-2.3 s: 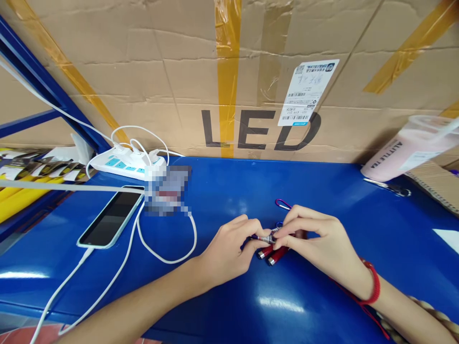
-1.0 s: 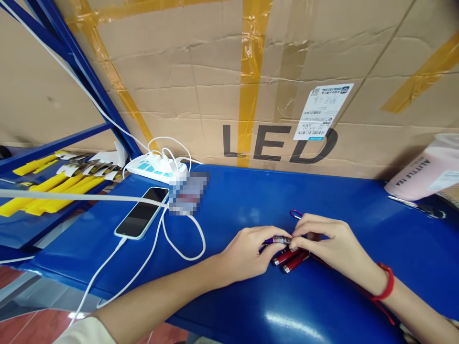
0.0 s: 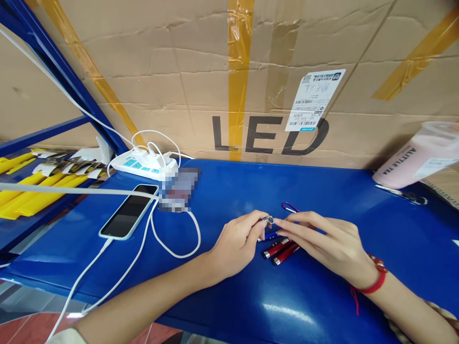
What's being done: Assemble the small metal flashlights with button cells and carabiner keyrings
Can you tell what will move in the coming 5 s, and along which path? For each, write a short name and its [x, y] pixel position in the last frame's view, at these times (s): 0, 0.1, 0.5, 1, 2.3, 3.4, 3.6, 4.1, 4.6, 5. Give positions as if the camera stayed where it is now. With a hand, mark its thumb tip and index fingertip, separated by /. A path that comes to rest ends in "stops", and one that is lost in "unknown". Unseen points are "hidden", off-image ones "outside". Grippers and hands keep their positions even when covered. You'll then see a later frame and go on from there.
purple metal flashlight: [266, 221] [266, 221] [268, 225] [271, 237] [263, 222] [266, 226] [266, 228] [269, 235] [273, 241] [270, 234]
left hand: [263, 220]/[271, 231] [264, 221]/[270, 231] [267, 226]/[273, 233] [272, 239]/[273, 243] [266, 224]/[272, 226] [268, 226]/[275, 229] [271, 230]/[277, 230] [274, 235]/[282, 236] [273, 240]/[280, 245] [273, 235]/[278, 237]
right hand: [288, 231]/[277, 224] [289, 231]/[276, 225] [294, 226]/[278, 225] [292, 228]/[282, 231] [280, 231]/[287, 235] [295, 224]/[279, 221] [294, 224]/[278, 228] [278, 236]/[282, 239] [278, 240]/[283, 246] [276, 236]/[280, 242]

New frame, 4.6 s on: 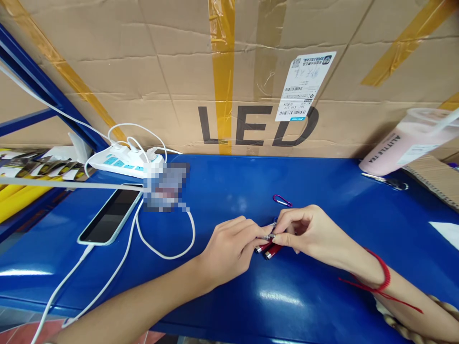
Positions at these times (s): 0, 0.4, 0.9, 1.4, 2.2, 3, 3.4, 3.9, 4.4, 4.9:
purple metal flashlight: [264, 237] [262, 229] [258, 224] [258, 227] [258, 226] [259, 231] [261, 233] [262, 232] [258, 227] [261, 226]
left hand: [264, 236]/[271, 240] [264, 231]/[270, 232] [262, 228]/[268, 227] [263, 230]/[269, 229] [264, 229]/[269, 227] [266, 234]/[271, 231] [267, 234]/[272, 235] [268, 237]/[273, 234] [263, 231]/[273, 227] [261, 226]/[271, 224]
right hand: [269, 236]/[274, 241] [267, 231]/[271, 236] [267, 229]/[270, 229] [266, 232]/[271, 229] [268, 230]/[271, 225] [269, 235]/[274, 232] [268, 237]/[276, 235] [270, 233]/[276, 234] [267, 228]/[269, 225] [272, 227]/[270, 225]

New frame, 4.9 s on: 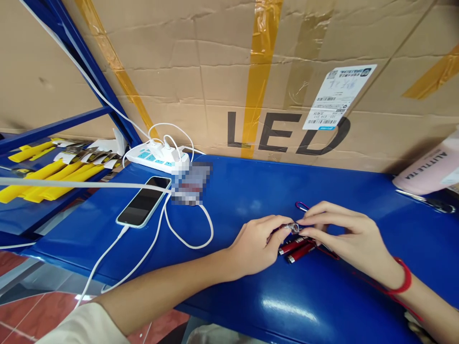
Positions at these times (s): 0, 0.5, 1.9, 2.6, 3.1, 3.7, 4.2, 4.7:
purple metal flashlight: [288, 227] [288, 230] [287, 242] [287, 234] [283, 230] [287, 233] [293, 236] [294, 233]
left hand: [288, 228]/[297, 228] [289, 231]/[297, 233] [296, 246]/[296, 247] [287, 232]/[289, 241] [287, 231]/[294, 233] [287, 234]/[289, 240] [289, 234]/[290, 245] [288, 228]/[301, 229]
right hand: [302, 229]/[298, 227] [305, 228]/[297, 231] [295, 235]/[303, 243] [291, 230]/[297, 239] [294, 228]/[296, 235] [301, 229]/[299, 236] [301, 234]/[300, 243] [294, 233]/[315, 249]

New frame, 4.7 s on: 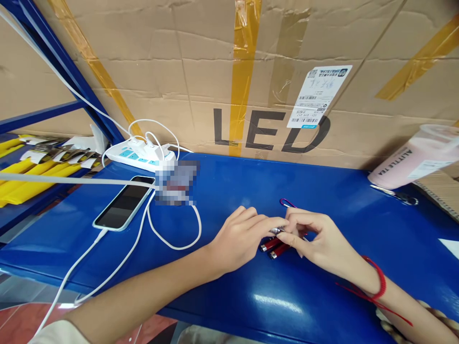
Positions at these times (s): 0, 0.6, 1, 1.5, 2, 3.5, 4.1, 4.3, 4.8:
purple metal flashlight: [274, 230] [264, 218] [269, 230] [273, 233] [272, 233] [260, 223] [261, 225] [261, 225] [258, 222]
left hand: [269, 225]/[281, 226] [263, 217]/[272, 220] [269, 228]/[276, 233] [269, 230]/[273, 241] [274, 235]/[282, 239] [268, 219]/[275, 229] [269, 223]/[276, 233] [268, 221]/[275, 231] [266, 217]/[273, 226]
right hand: [274, 230]/[294, 245] [279, 225]/[279, 218] [283, 225]/[281, 231] [275, 231]/[280, 237] [278, 235]/[285, 238] [283, 224]/[298, 243] [286, 229]/[299, 249] [283, 233]/[292, 246] [287, 224]/[283, 218]

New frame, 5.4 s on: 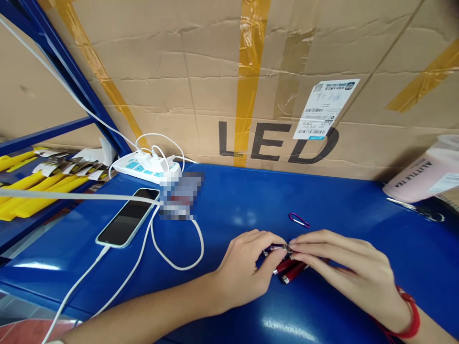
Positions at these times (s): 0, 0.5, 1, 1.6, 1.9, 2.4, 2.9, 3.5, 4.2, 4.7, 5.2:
purple metal flashlight: [275, 248] [277, 249] [271, 240] [270, 237] [271, 241] [277, 249] [284, 260] [286, 253] [271, 240] [279, 256] [283, 259]
silver button cell: hidden [292, 253] [290, 242] [288, 243] [290, 243] [292, 250] [295, 261] [290, 251] [284, 241] [292, 257] hidden
left hand: [281, 248]/[289, 252] [284, 248]/[291, 254] [280, 242]/[285, 245] [274, 236]/[281, 240] [278, 241]/[286, 239] [284, 251]/[293, 234] [285, 260]/[304, 248] [281, 253]/[300, 250] [273, 239]/[285, 242] [282, 258]/[287, 265] [279, 258]/[286, 267]
right hand: [300, 253]/[293, 252] [298, 249]/[293, 251] [295, 245]/[293, 246] [298, 247]/[294, 245] [305, 240]/[295, 242] [301, 245]/[296, 254] [288, 255]/[298, 271] [290, 249]/[304, 281] [293, 245]/[288, 241] [288, 252]/[292, 258] [286, 260]/[284, 263]

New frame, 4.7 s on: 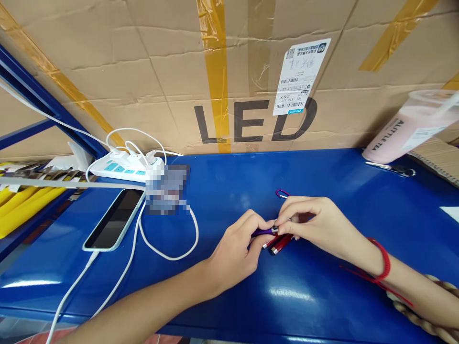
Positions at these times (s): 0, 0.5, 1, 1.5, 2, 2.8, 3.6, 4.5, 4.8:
purple metal flashlight: [264, 231] [269, 234] [264, 229] [265, 226] [267, 229] [268, 229] [257, 217] [260, 230] [259, 229]
left hand: [267, 232]/[272, 238] [265, 233]/[272, 240] [268, 231]/[275, 227] [268, 226]/[272, 226] [269, 230]/[274, 233] [266, 228]/[274, 218] [257, 217]/[267, 219] [262, 229]/[267, 235] [259, 227]/[262, 237]
right hand: [271, 226]/[277, 231] [270, 233]/[271, 237] [272, 229]/[274, 232] [274, 229]/[276, 229] [273, 229]/[275, 232] [268, 229]/[276, 236] [276, 218]/[271, 209] [275, 222]/[275, 232] [268, 222]/[270, 230]

